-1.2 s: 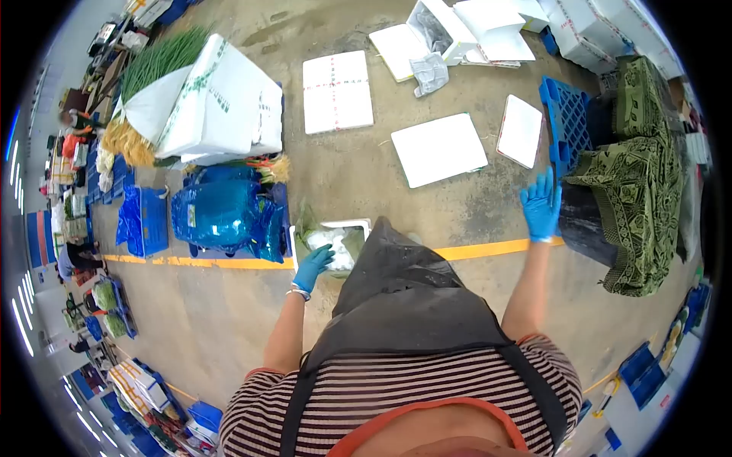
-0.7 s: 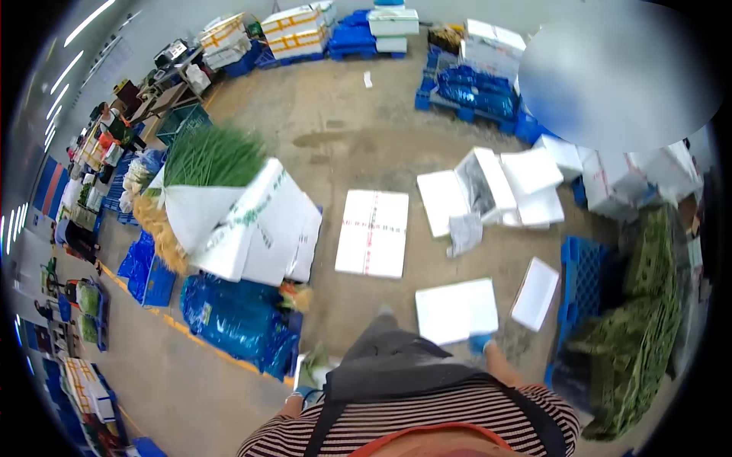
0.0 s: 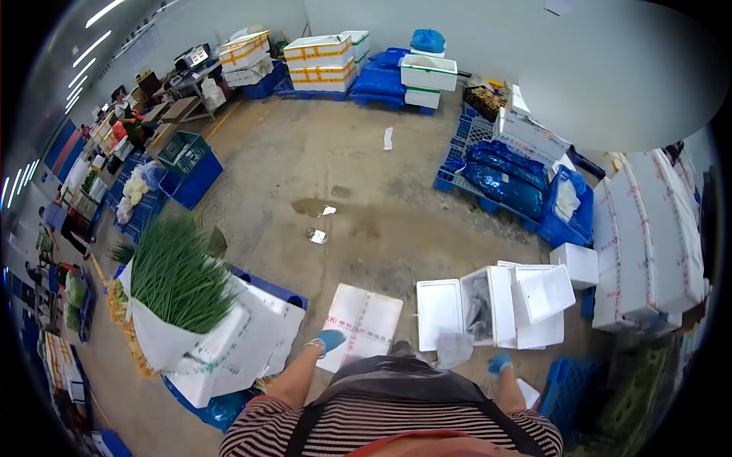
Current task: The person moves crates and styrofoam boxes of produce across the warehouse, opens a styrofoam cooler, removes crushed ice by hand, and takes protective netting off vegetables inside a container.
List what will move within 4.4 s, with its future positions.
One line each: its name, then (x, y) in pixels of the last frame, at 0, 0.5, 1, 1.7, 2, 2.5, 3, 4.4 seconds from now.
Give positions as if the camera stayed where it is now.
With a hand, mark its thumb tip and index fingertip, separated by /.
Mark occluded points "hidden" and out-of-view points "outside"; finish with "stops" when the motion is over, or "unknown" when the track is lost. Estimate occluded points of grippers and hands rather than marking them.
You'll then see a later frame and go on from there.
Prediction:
left hand: (344, 337)/(342, 335) (316, 309)/(315, 314) (303, 144)/(303, 149) (295, 121)/(295, 126) (283, 103)/(284, 106) (290, 44)/(290, 46) (299, 40)/(297, 43) (318, 36)/(318, 37)
right hand: (483, 369)/(484, 361) (416, 196)/(413, 189) (422, 46)/(427, 41) (329, 27)/(331, 18) (326, 29)/(329, 23) (326, 24)/(328, 25) (326, 39)/(334, 41) (322, 33)/(323, 36)

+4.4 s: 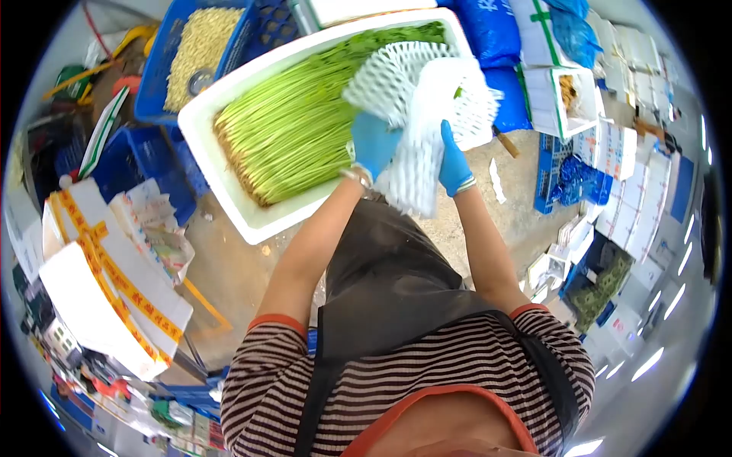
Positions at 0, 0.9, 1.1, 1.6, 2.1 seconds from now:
white foam netting sheet: (423, 109) (558, 254) (561, 278) (541, 302) (480, 366)
left hand: (398, 128)/(391, 125) (528, 259)/(546, 233) (541, 270)/(547, 262) (551, 290)/(545, 286) (477, 358)/(483, 356)
right hand: (436, 129)/(425, 122) (588, 275)/(595, 267) (579, 297)/(587, 286) (532, 338)/(534, 326) (493, 373)/(480, 376)

